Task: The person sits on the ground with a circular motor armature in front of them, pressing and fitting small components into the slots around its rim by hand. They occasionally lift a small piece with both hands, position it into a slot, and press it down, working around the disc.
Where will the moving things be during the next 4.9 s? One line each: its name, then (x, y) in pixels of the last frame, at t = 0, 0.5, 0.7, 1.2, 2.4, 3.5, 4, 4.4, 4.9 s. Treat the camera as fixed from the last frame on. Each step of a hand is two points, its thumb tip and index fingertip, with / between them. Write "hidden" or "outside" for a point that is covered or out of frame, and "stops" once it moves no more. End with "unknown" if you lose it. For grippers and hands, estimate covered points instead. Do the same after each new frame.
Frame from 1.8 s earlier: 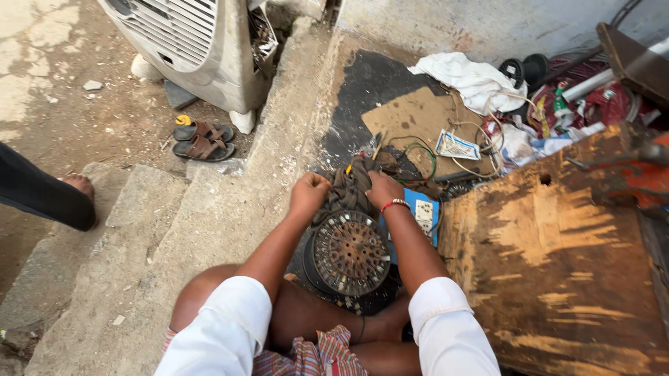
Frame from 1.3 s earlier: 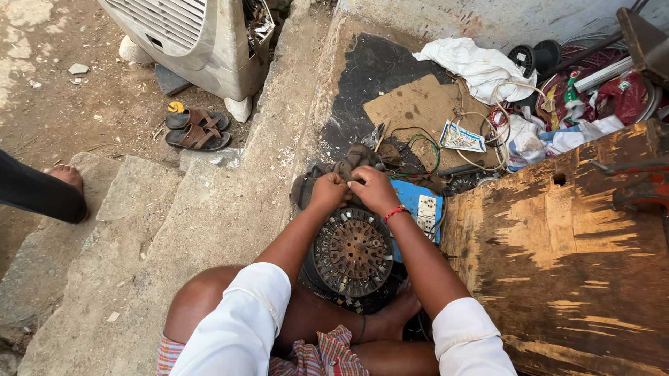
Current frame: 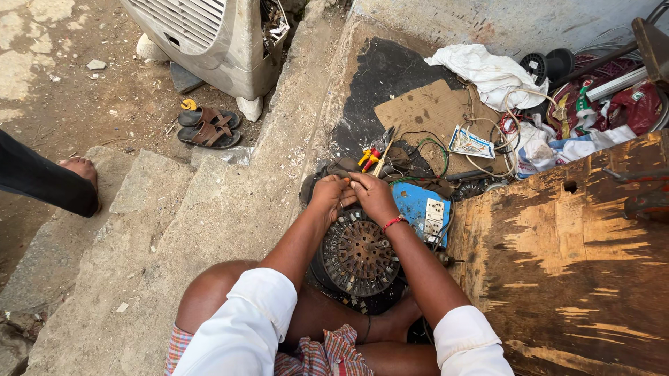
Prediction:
small thin grey strip: (348, 180) (351, 181) (350, 183) (356, 179) (381, 167) (388, 233) (395, 252) (368, 242) (361, 248)
left hand: (348, 176)/(353, 177) (353, 180)/(353, 181) (352, 185)/(355, 183) (361, 181)/(358, 179) (345, 171)/(347, 177) (378, 239)/(370, 238) (332, 242)/(328, 234) (338, 254)/(338, 220) (351, 268)/(345, 221)
right hand: (352, 183)/(351, 174) (356, 188)/(352, 178) (353, 190)/(353, 177) (358, 190)/(359, 174) (383, 178)/(381, 162) (398, 238)/(397, 235) (399, 253)/(399, 249) (369, 245)/(368, 240) (361, 260)/(363, 246)

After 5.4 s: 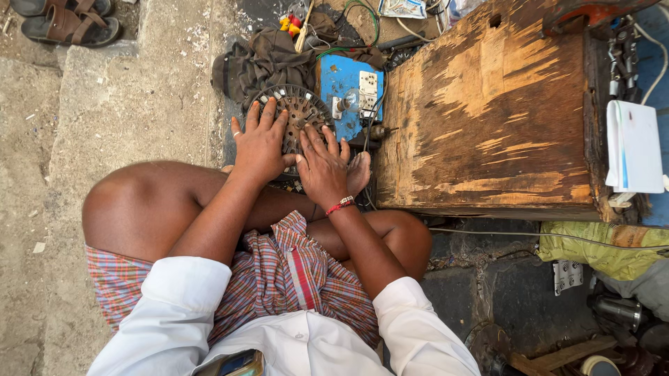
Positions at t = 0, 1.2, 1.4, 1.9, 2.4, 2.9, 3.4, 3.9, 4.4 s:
right hand: (300, 158)/(304, 133) (313, 145)/(310, 127) (312, 134)/(310, 123) (309, 132)/(308, 127) (309, 129)/(310, 128) (307, 137)/(307, 131) (304, 137)/(304, 133) (306, 140)/(306, 136) (312, 142)/(312, 137)

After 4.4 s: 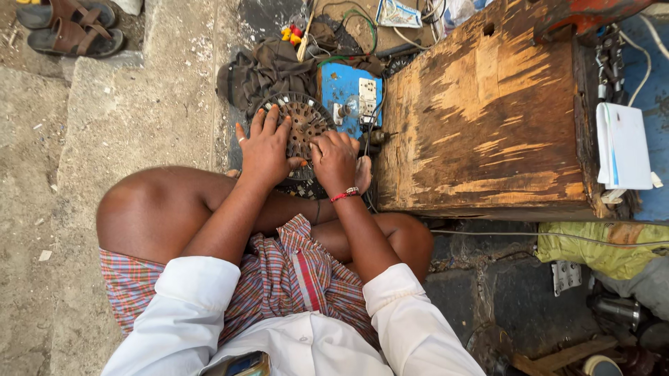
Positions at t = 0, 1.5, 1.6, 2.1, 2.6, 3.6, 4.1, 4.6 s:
round slotted motor armature: (293, 137) (297, 132) (296, 131) (300, 131) (307, 128) (297, 134) stops
small thin grey strip: (311, 142) hidden hidden hidden hidden (314, 130) stops
left hand: (300, 165)/(286, 118) (304, 158)/(289, 112) (303, 158)/(289, 112) (305, 157)/(291, 112) (313, 154)/(299, 109) (308, 162)/(293, 114) stops
right hand: (313, 147)/(313, 143) (309, 133)/(313, 130) (310, 132)/(313, 126) (314, 132)/(314, 126) (324, 124)/(324, 121) (316, 132)/(318, 127) (320, 130)/(320, 127) (316, 132)/(315, 129)

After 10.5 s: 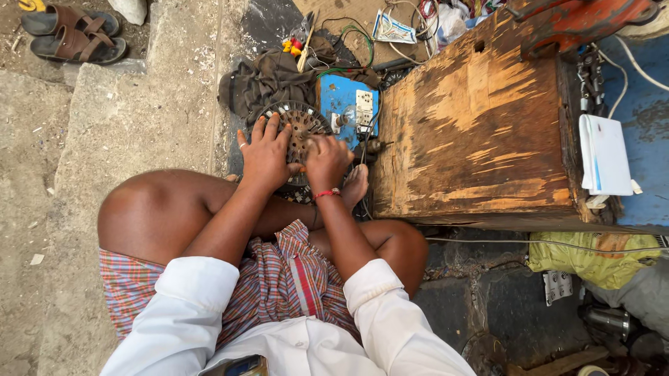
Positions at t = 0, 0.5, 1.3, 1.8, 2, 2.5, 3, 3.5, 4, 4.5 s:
small thin grey strip: (309, 143) (314, 140) (318, 135) (320, 132) (313, 130) (309, 128) (305, 139) (308, 138) (304, 142) hidden
left hand: (298, 170)/(287, 126) (299, 171)/(287, 127) (298, 171)/(287, 128) (305, 171)/(288, 123) (309, 171)/(287, 125) (312, 171)/(281, 118) (297, 171)/(290, 115) (309, 172)/(290, 116) (302, 167)/(290, 117) (305, 168)/(289, 119)
right hand: (309, 145)/(310, 143) (313, 145)/(313, 144) (309, 146)/(309, 144) (324, 134)/(322, 131) (326, 128)/(322, 125) (326, 119)/(322, 116) (306, 143)/(308, 139) (310, 143)/(311, 137) (308, 149)/(306, 142) (306, 146)/(307, 143)

